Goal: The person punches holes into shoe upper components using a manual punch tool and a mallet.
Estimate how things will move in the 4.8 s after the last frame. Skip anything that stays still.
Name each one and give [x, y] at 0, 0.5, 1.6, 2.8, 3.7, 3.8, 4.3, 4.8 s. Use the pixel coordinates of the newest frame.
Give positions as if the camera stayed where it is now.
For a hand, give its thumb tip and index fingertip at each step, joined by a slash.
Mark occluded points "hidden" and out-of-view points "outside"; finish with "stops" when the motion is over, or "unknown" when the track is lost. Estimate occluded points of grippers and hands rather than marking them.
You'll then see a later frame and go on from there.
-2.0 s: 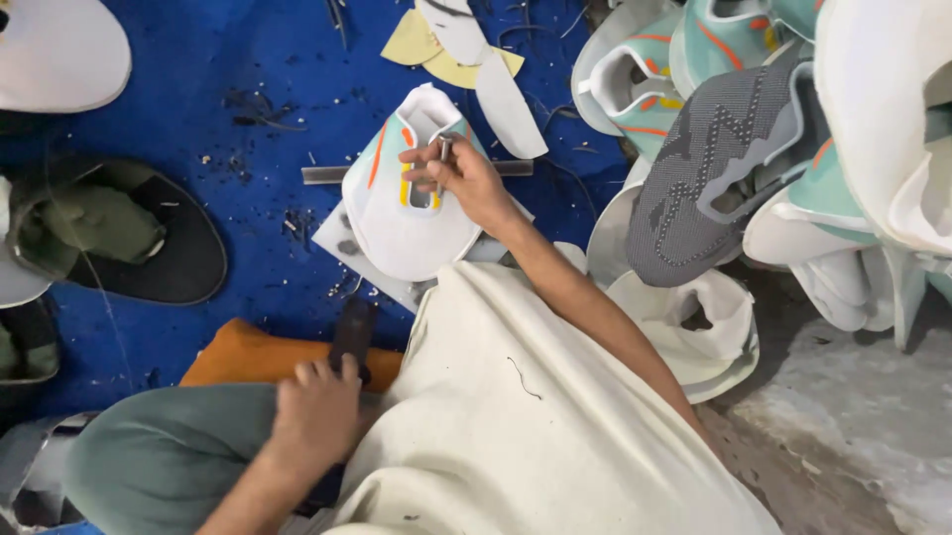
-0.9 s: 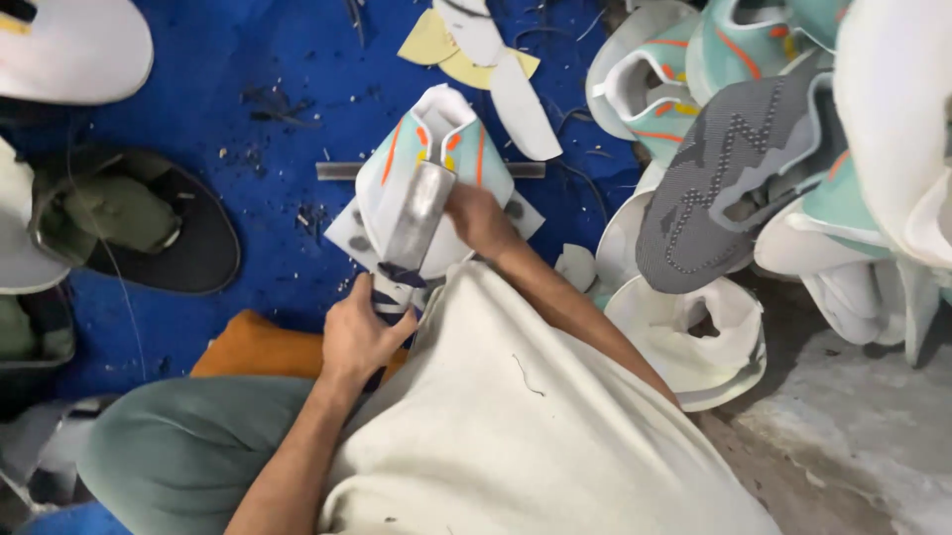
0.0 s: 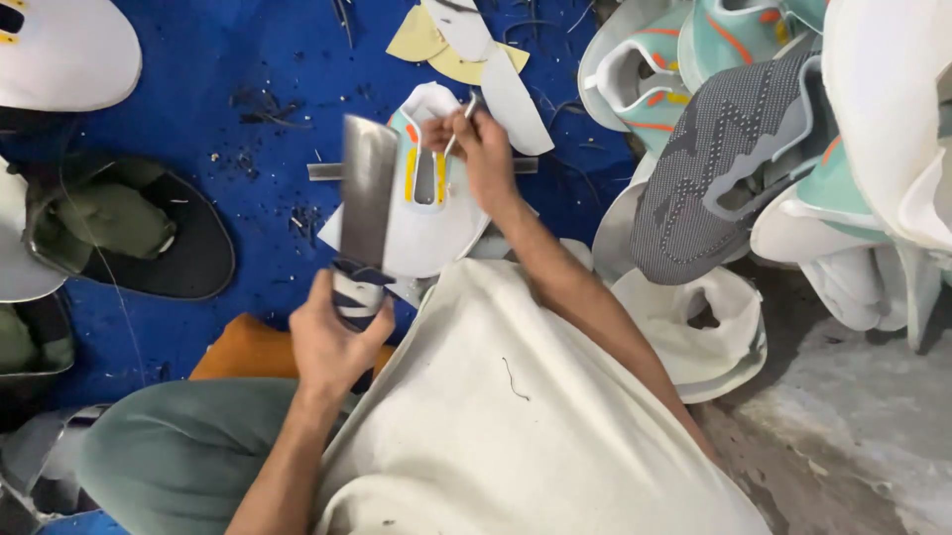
flat metal bar mallet with wrapped handle: [363, 230] [398, 222] [196, 255] [384, 208] [375, 227] [359, 235] [346, 258] [168, 427]
metal hole punch: [461, 122] hidden [447, 111] [474, 107] [425, 163] [420, 169] [410, 173] [412, 131]
left hand: [389, 306]/[355, 293] [409, 284]/[374, 266] [373, 317]/[300, 301] [398, 276]/[366, 256] [386, 298]/[358, 285] [383, 299]/[350, 292] [385, 293]/[357, 277] [358, 332]/[285, 293]
right hand: [451, 127]/[443, 140] [441, 167]/[436, 156] [433, 119]/[431, 127] [475, 91]/[464, 104] [405, 194]/[398, 190] [408, 166]/[419, 175] [402, 172]/[402, 164] [396, 138]/[399, 141]

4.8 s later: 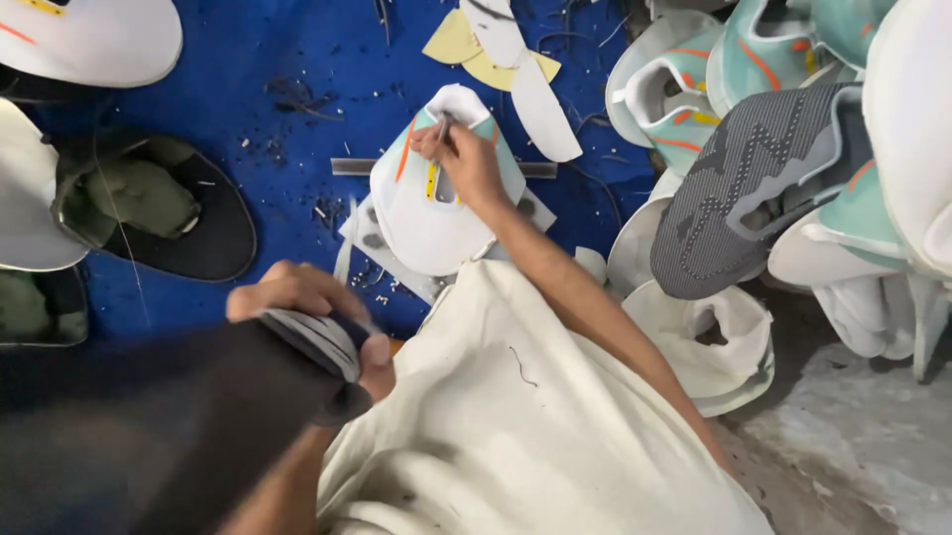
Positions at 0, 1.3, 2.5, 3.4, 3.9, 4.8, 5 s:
flat metal bar mallet with wrapped handle: [208, 409] [229, 376] [353, 270] [361, 374] stops
metal hole punch: [440, 137] [443, 119] [522, 120] [604, 110] [605, 212] [514, 67] [510, 119]
white and mint shoe upper: [442, 193] [442, 193] [442, 193] outside outside [122, 148] [122, 148]
white and mint shoe upper: [666, 101] [666, 101] [666, 101] [682, 90] [534, 110] [460, 60] [447, 191]
left hand: [387, 330]/[319, 287] [400, 277]/[333, 250] [371, 339]/[329, 325] [197, 81]/[142, 67] [400, 210]/[418, 212] [383, 95]/[410, 55] [388, 249]/[420, 224]
right hand: [424, 143]/[426, 146] [429, 128]/[431, 131] [545, 109]/[531, 113] [600, 111]/[637, 79] [571, 199]/[582, 162] [498, 74]/[488, 24] [504, 204]/[470, 173]

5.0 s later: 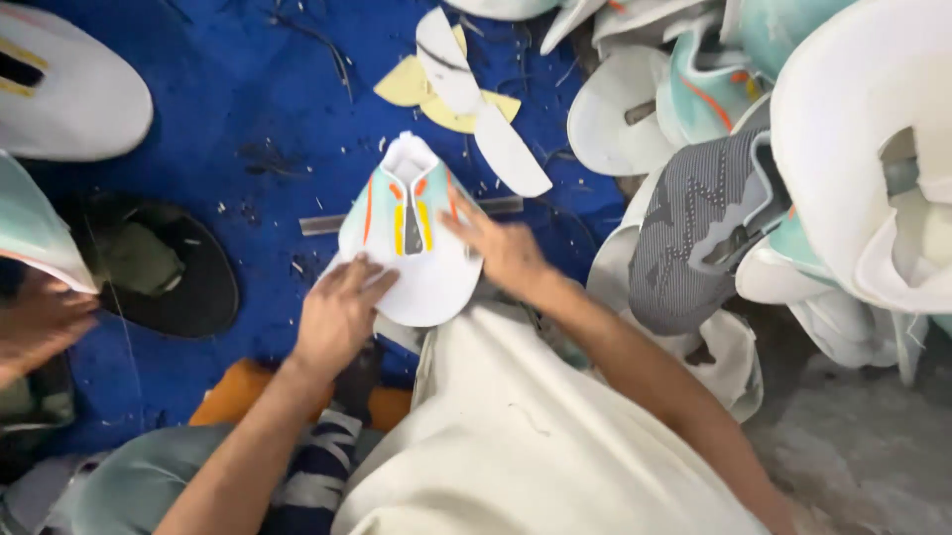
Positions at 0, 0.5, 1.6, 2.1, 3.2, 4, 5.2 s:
flat metal bar mallet with wrapped handle: [336, 428] [336, 428] [336, 428] [344, 408] [420, 301] [280, 459] [278, 299]
metal hole punch: [471, 158] [475, 253] [560, 207] [466, 202] hidden [455, 210] [460, 159]
white and mint shoe upper: [412, 238] [411, 224] [433, 232] stops
left hand: [362, 292]/[393, 265] [396, 312]/[406, 278] [372, 295]/[344, 246] [362, 466]/[333, 386] [420, 356]/[386, 310] [402, 373]/[374, 351] [391, 346]/[339, 325]
right hand: [476, 237]/[439, 211] [469, 257]/[456, 230] [535, 207]/[534, 199] [455, 201]/[450, 196] [445, 249]/[443, 241] [442, 215]/[440, 202] [448, 159]/[442, 167]

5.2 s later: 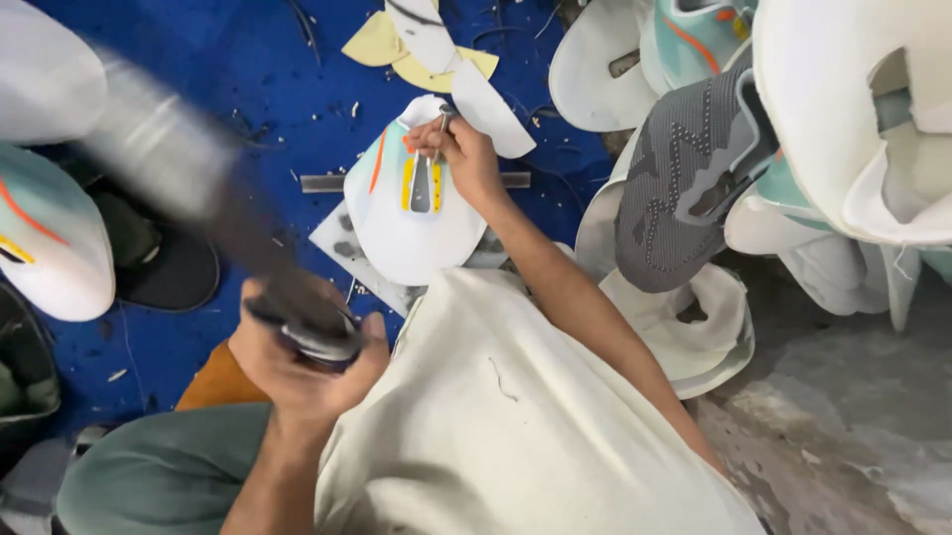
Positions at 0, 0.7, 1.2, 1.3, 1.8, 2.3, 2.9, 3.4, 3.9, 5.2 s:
flat metal bar mallet with wrapped handle: [238, 238] [228, 232] [366, 228] [349, 221] [400, 199] [317, 288] [354, 265] [352, 246] [195, 412] [97, 380]
metal hole punch: [443, 128] [446, 121] [457, 120] [456, 114] [431, 141] [406, 168] [414, 174] [410, 166] [406, 157] [407, 124]
left hand: [375, 306]/[322, 287] [383, 301]/[315, 287] [394, 302]/[360, 281] [388, 301]/[349, 292] [403, 273]/[370, 241] [367, 351]/[325, 349] [382, 321]/[346, 302] [376, 298]/[342, 290] [371, 311]/[315, 300] [354, 303]/[284, 291]
right hand: [431, 128]/[426, 137] [430, 126]/[427, 129] [460, 97]/[443, 111] [454, 101]/[441, 113] [437, 140]/[429, 131] [394, 173]/[390, 175] [408, 172]/[402, 171] [397, 189]/[391, 173] [389, 163]/[394, 167] [391, 133]/[394, 140]

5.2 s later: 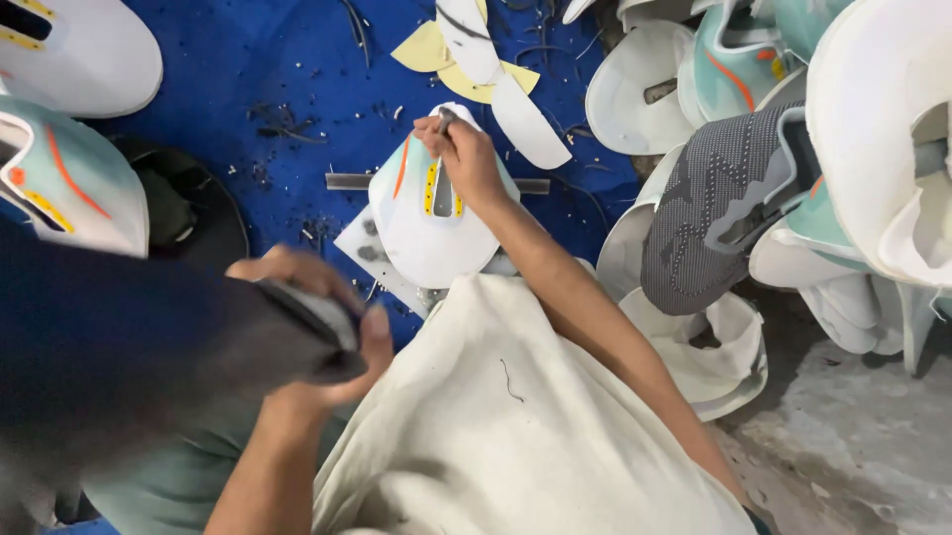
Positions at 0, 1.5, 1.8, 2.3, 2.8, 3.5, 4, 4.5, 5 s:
flat metal bar mallet with wrapped handle: [178, 342] [373, 363] [364, 388] stops
metal hole punch: [445, 123] [534, 180] [558, 187] [759, 261] [618, 294] [514, 271] [521, 70] [523, 139] [526, 191]
white and mint shoe upper: [890, 141] [890, 141] [890, 141] [890, 141] [564, 130] [454, 222] [449, 73] [443, 195] [438, 200]
left hand: [390, 294]/[325, 274] [379, 408]/[344, 382] [383, 219]/[350, 202] [302, 232]/[300, 214] [403, 238]/[430, 206] [404, 245]/[404, 220] [391, 97]/[411, 60] [419, 285]/[443, 255] [378, 208]/[357, 183]
right hand: [428, 131]/[430, 138] [549, 162]/[533, 152] [539, 188]/[530, 171] [731, 216]/[752, 196] [597, 284]/[591, 265] [482, 288]/[472, 271] [498, 87]/[494, 37] [501, 265]/[481, 231] [531, 188]/[523, 171]

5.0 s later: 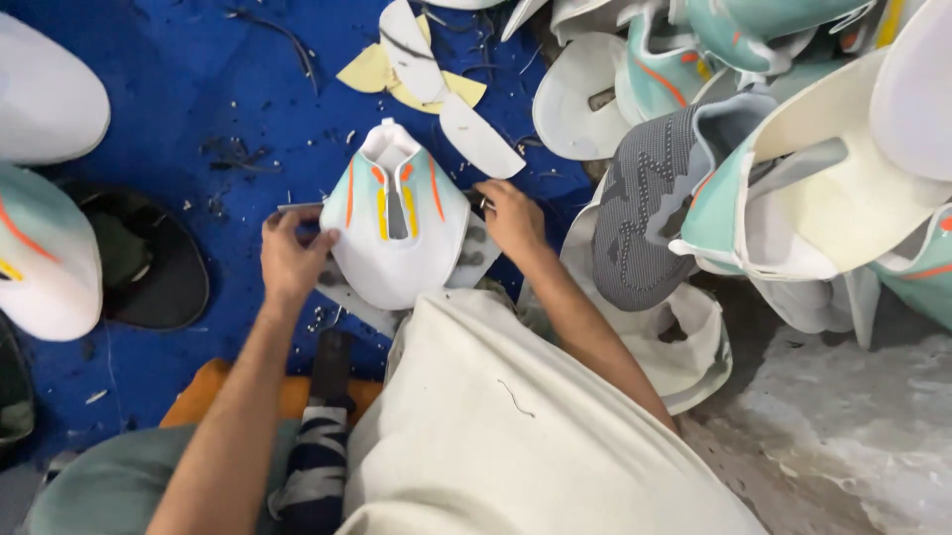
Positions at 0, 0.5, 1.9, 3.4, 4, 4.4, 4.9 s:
flat metal bar mallet with wrapped handle: [323, 424] [323, 424] [348, 268] [357, 254] [365, 243] [170, 329] [356, 236]
metal hole punch: [485, 204] [472, 174] [455, 165] [442, 152] [444, 144] [431, 141] [443, 133]
left hand: [336, 233]/[314, 209] [348, 285]/[313, 244] [371, 327]/[339, 320] [385, 309]/[350, 300] [387, 301]/[354, 281] [379, 329]/[295, 288] [382, 306]/[343, 291]
right hand: [490, 200]/[481, 184] [459, 182]/[452, 171] [451, 162]/[441, 171] [437, 145]/[426, 158] [438, 137]/[427, 146] [416, 148]/[413, 149] [442, 118]/[432, 129]

